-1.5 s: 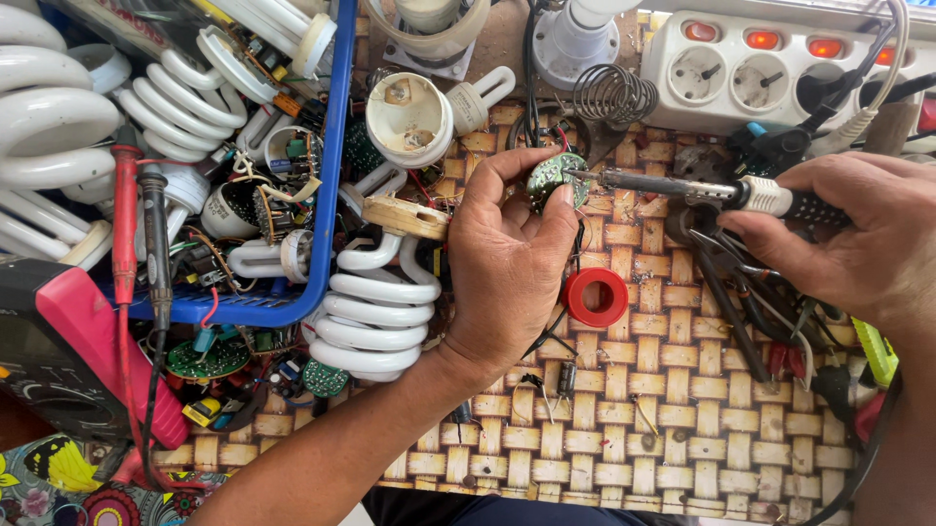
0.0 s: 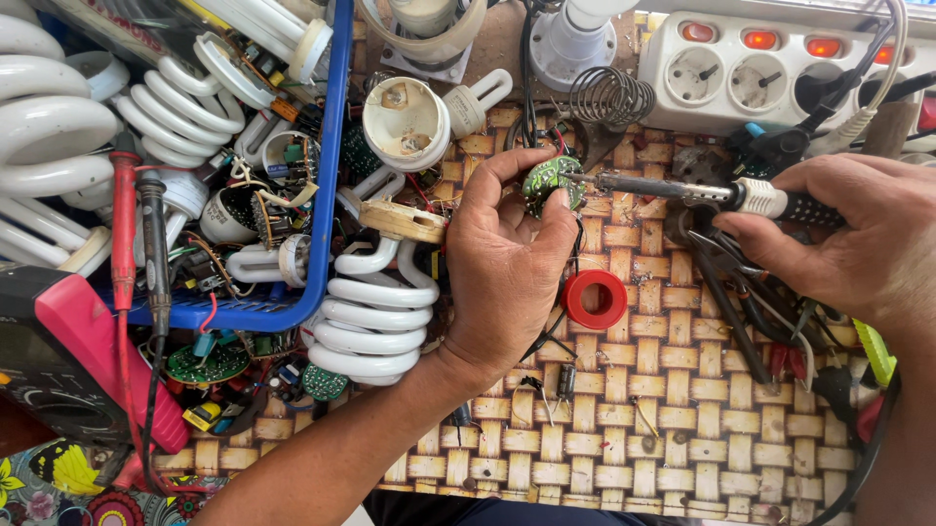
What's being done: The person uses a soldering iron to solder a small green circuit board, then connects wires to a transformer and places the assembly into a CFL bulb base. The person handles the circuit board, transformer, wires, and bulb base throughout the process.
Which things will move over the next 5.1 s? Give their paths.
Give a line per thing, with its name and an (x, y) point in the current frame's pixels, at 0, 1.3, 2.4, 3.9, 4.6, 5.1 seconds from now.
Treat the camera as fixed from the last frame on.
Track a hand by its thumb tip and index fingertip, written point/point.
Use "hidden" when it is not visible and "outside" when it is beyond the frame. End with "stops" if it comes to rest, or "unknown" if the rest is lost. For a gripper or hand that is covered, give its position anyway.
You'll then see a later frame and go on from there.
soldering iron: (758, 197) (792, 176) (663, 195) (725, 175) (763, 168) (788, 170)
small round green circuit board: (554, 183) (560, 183) (606, 189) (673, 167) (648, 179) (636, 172)
left hand: (564, 199)/(546, 157) (567, 200)/(551, 156) (601, 211)/(597, 158) (678, 181)/(675, 137) (654, 188)/(646, 144) (636, 181)/(629, 140)
right hand: (721, 222)/(786, 194) (740, 210)/(799, 179) (612, 225)/(638, 214) (668, 202)/(693, 202) (728, 189)/(754, 184) (762, 184)/(818, 170)

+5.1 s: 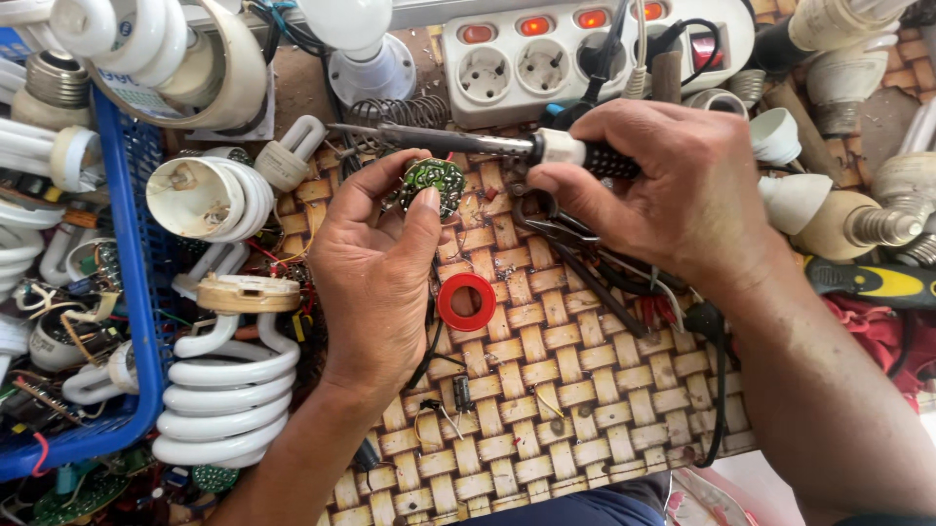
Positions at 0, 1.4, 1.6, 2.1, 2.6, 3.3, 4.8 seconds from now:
soldering iron: (556, 149) (619, 141) (616, 142) (612, 144) (611, 144) (609, 147) (597, 150)
left hand: (433, 194)/(414, 158) (425, 189)/(403, 156) (423, 189)/(401, 155) (422, 191)/(400, 156) (422, 190)/(400, 155) (421, 190)/(403, 158) (414, 190)/(396, 155)
right hand: (536, 169)/(583, 142) (595, 151)/(641, 127) (591, 160)/(639, 128) (595, 160)/(640, 139) (596, 159)/(641, 138) (594, 163)/(638, 140) (579, 164)/(633, 140)

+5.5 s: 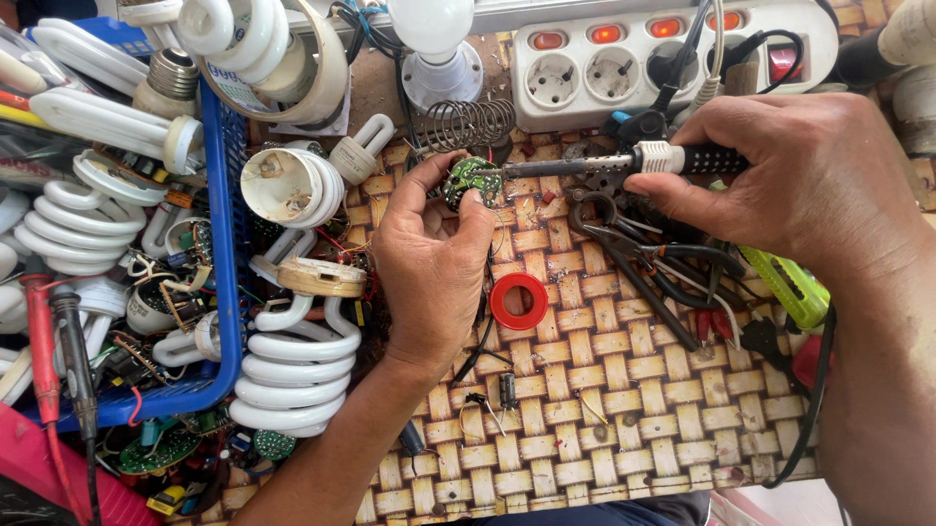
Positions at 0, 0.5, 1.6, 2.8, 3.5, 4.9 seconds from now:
soldering iron: (658, 158) (661, 158) (673, 151) (586, 206) (539, 232) (539, 232)
small round green circuit board: (472, 183) (473, 183) (476, 185) (389, 199) (401, 201) (503, 239)
red solder spool: (518, 301) (518, 301) (518, 301) (518, 301) (504, 301) (726, 209)
left hand: (475, 195)/(462, 158) (476, 195)/(463, 158) (477, 196)/(464, 155) (403, 225)/(361, 168) (401, 225)/(367, 168) (503, 231)/(504, 210)
right hand: (636, 176)/(696, 149) (637, 174)/(699, 148) (653, 168)/(705, 139) (593, 231)/(609, 207) (474, 341)/(509, 287) (537, 258)/(530, 207)

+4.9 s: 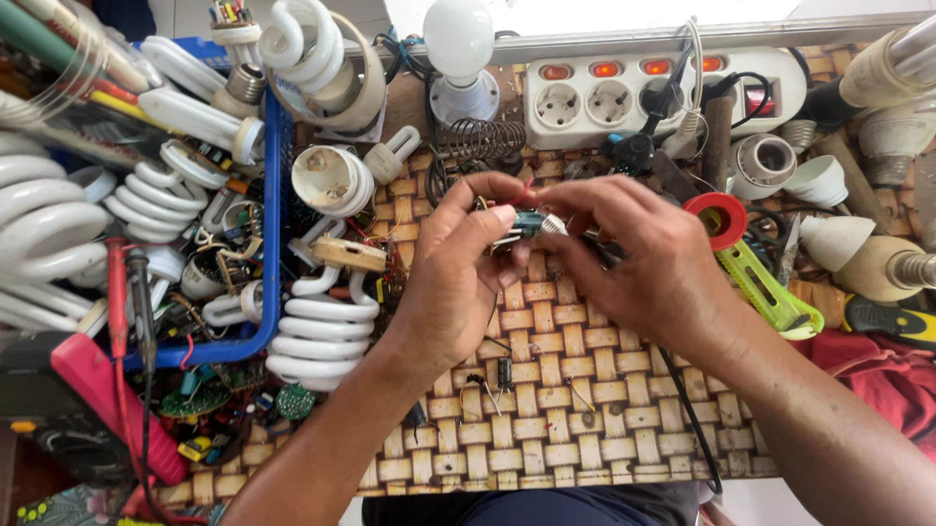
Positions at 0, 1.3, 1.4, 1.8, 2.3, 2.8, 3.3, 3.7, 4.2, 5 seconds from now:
small round green circuit board: (512, 224) (424, 227) (421, 225) (416, 227) (430, 211) (464, 217) (462, 205) (465, 207) (445, 218) (451, 230)
red alligator clip lead: hidden hidden hidden (496, 257) (511, 239) (509, 237) (513, 232) (512, 227) (517, 227) (495, 227)
left hand: (512, 217)/(514, 200) (395, 197)/(440, 183) (392, 196)/(430, 186) (382, 196)/(426, 186) (400, 201)/(427, 185) (432, 211)/(450, 184) (425, 212)/(435, 181) (426, 211)/(435, 183) (407, 199)/(437, 173) (416, 211)/(446, 193)
right hand: (539, 241)/(535, 197) (528, 300)/(445, 285) (516, 300)/(460, 289) (490, 282)/(483, 265) (496, 246)/(497, 224) (493, 247)/(489, 224) (501, 241)/(494, 216) (502, 239)/(498, 217) (506, 239)/(501, 216) (519, 228)/(499, 213)

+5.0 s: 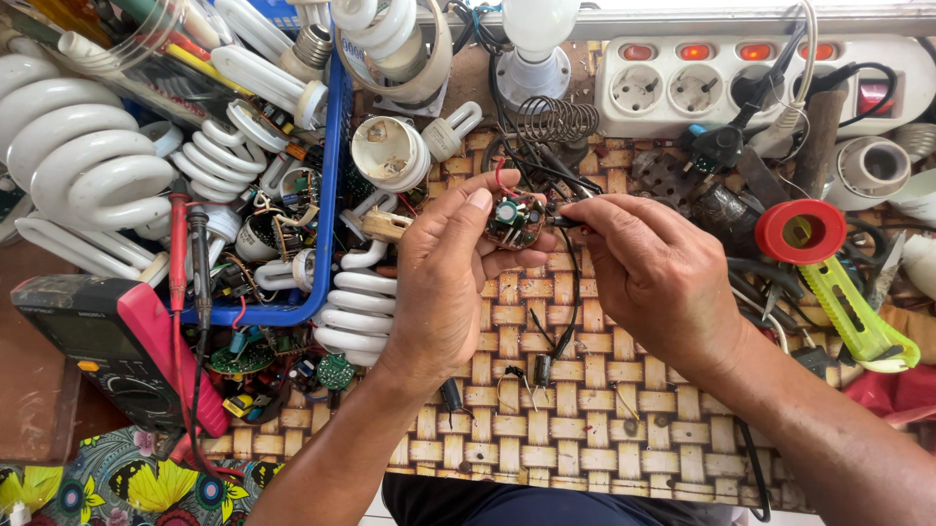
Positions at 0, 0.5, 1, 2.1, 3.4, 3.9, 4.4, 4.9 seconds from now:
small round green circuit board: (516, 219) (518, 229) (520, 227) (551, 235) (555, 239) (556, 236) (532, 218) (518, 213)
red alligator clip lead: (565, 221) (564, 234) (560, 236) (578, 204) (576, 214) (576, 213) (534, 201) (534, 201)
black alligator clip lead: (563, 342) (563, 342) (563, 342) (563, 342) (563, 342) (563, 342) (556, 343) (567, 304)
left hand: (483, 196)/(514, 180) (490, 200)/(527, 187) (488, 197)/(503, 193) (535, 243)/(555, 202) (543, 249)/(562, 212) (542, 247)/(560, 197) (520, 221)/(531, 188) (505, 214)/(510, 189)
right hand: (591, 223)/(571, 206) (593, 230)/(573, 219) (581, 238)/(565, 224) (585, 213)/(588, 194) (590, 226)/(586, 207) (591, 228)/(587, 202) (545, 352)/(536, 339) (563, 334)/(551, 316)

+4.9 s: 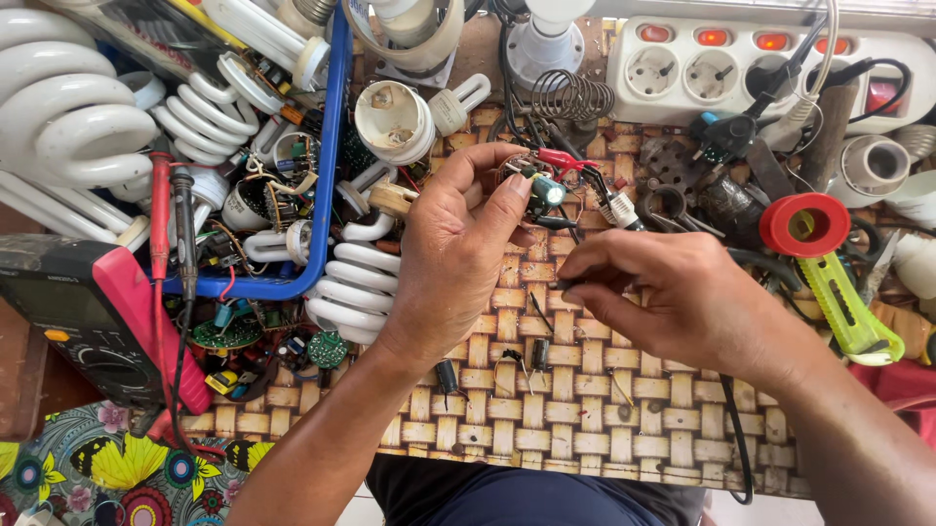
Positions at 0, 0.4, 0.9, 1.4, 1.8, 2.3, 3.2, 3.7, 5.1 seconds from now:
small round green circuit board: (532, 184) (540, 190) (541, 193) (543, 198) (543, 198) (543, 197) (542, 199) (555, 224) (511, 239)
red alligator clip lead: (559, 159) (559, 159) (559, 159) (559, 159) (559, 159) (559, 159) (559, 159) (586, 195) (541, 208)
black alligator clip lead: (570, 283) (601, 213) (596, 216) (592, 220) (594, 220) (593, 222) (594, 231) (603, 259) (603, 259)
left hand: (521, 184)/(525, 159) (523, 188)/(525, 159) (529, 195)/(531, 163) (532, 198)/(534, 166) (530, 196)/(533, 163) (531, 194)/(533, 160) (531, 194)/(536, 163) (547, 227)/(552, 201) (526, 215)/(527, 215)
right hand: (570, 311)/(559, 293) (599, 230)/(613, 215) (607, 224)/(604, 206) (610, 229)/(609, 213) (609, 227)/(610, 212) (609, 233)/(605, 216) (618, 238)/(601, 228) (605, 221)/(603, 211) (631, 209)/(620, 193)

